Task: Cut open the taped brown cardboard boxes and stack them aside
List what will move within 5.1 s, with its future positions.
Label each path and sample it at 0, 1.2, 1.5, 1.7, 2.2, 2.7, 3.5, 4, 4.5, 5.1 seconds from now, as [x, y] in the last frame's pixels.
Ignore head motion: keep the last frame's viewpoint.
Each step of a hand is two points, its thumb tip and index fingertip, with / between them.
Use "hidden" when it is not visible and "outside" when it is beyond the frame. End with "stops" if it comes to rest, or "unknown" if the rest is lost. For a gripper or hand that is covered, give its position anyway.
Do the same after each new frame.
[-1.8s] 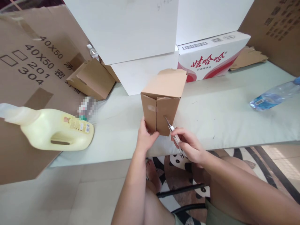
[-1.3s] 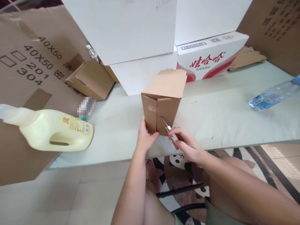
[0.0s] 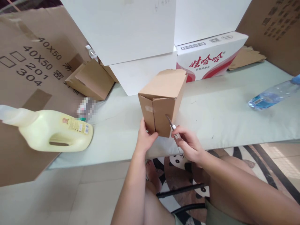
small brown cardboard box: [162, 103] [166, 102] [162, 101] [161, 101] [164, 101] [161, 100] [154, 104] [150, 106] [151, 114] [157, 109]
silver utility knife: [175, 133] [171, 135] [174, 133] [174, 133] [166, 136] [165, 137] [180, 127] [185, 129] hidden hidden
right hand: [178, 138]/[171, 136] [175, 138]/[167, 135] [177, 137]/[170, 135] [177, 137]/[170, 135] [170, 142]/[163, 141] [168, 142]/[161, 141] [180, 130]/[173, 127] [181, 121]/[178, 113] [175, 127]/[170, 122] [178, 124]/[178, 127]

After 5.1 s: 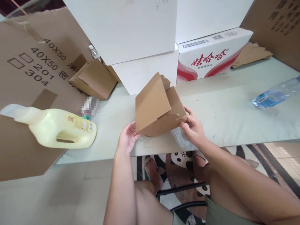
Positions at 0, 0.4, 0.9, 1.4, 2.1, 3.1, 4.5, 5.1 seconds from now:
left hand: [132, 124]/[136, 123] [139, 121]/[137, 116] [142, 121]/[139, 116] [143, 122]/[139, 117] stops
right hand: [179, 123]/[179, 126] [181, 127]/[177, 128] [183, 124]/[179, 125] [184, 123]/[180, 115] [183, 124]/[181, 116] [184, 124]/[182, 114] [187, 122]/[183, 117] [186, 122]/[182, 117]

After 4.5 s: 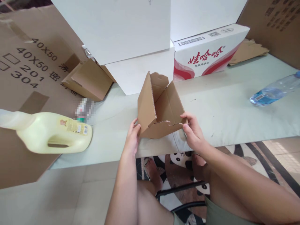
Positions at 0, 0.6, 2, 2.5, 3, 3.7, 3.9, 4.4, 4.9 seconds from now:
small brown cardboard box: [160, 108] [160, 108] [160, 108] [160, 107] [165, 108] [153, 117] [145, 120] [142, 116] [141, 113]
silver utility knife: hidden hidden hidden hidden [184, 132] [184, 132] [183, 129] [180, 125] [177, 121]
left hand: [140, 123]/[138, 119] [141, 123]/[138, 118] [140, 123]/[139, 119] [141, 123]/[141, 119] [151, 132]/[150, 117] [129, 126]/[131, 125] [105, 129]/[115, 127] [121, 128]/[123, 127] [116, 129]/[120, 125]
right hand: [184, 124]/[179, 118] [183, 123]/[179, 118] [172, 132]/[172, 129] [172, 133]/[169, 130] [173, 134]/[177, 121] [184, 117]/[180, 109] [175, 120]/[173, 115] [172, 123]/[167, 117] [181, 126]/[177, 117]

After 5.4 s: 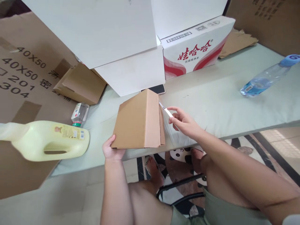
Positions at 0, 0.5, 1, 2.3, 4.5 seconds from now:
small brown cardboard box: [140, 121] [140, 124] [144, 122] [141, 115] [148, 128]
silver utility knife: [168, 113] [173, 109] [176, 112] hidden hidden
left hand: [116, 135]/[119, 129] [117, 136]/[119, 132] [123, 135]/[124, 133] [120, 129]/[122, 127] unknown
right hand: [170, 118]/[166, 110] [172, 114]/[166, 109] [173, 117]/[167, 111] [165, 128]/[162, 115] [179, 116]/[176, 120]

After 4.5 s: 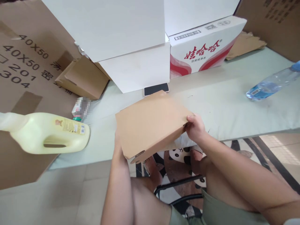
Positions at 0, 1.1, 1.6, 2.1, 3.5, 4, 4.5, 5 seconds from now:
small brown cardboard box: [151, 126] [147, 125] [146, 126] [146, 118] [152, 111] stops
right hand: [184, 116]/[180, 119] [186, 107]/[180, 110] [185, 107]/[180, 107] [186, 106]/[181, 111] [169, 127]/[161, 122] [168, 126]/[161, 121] stops

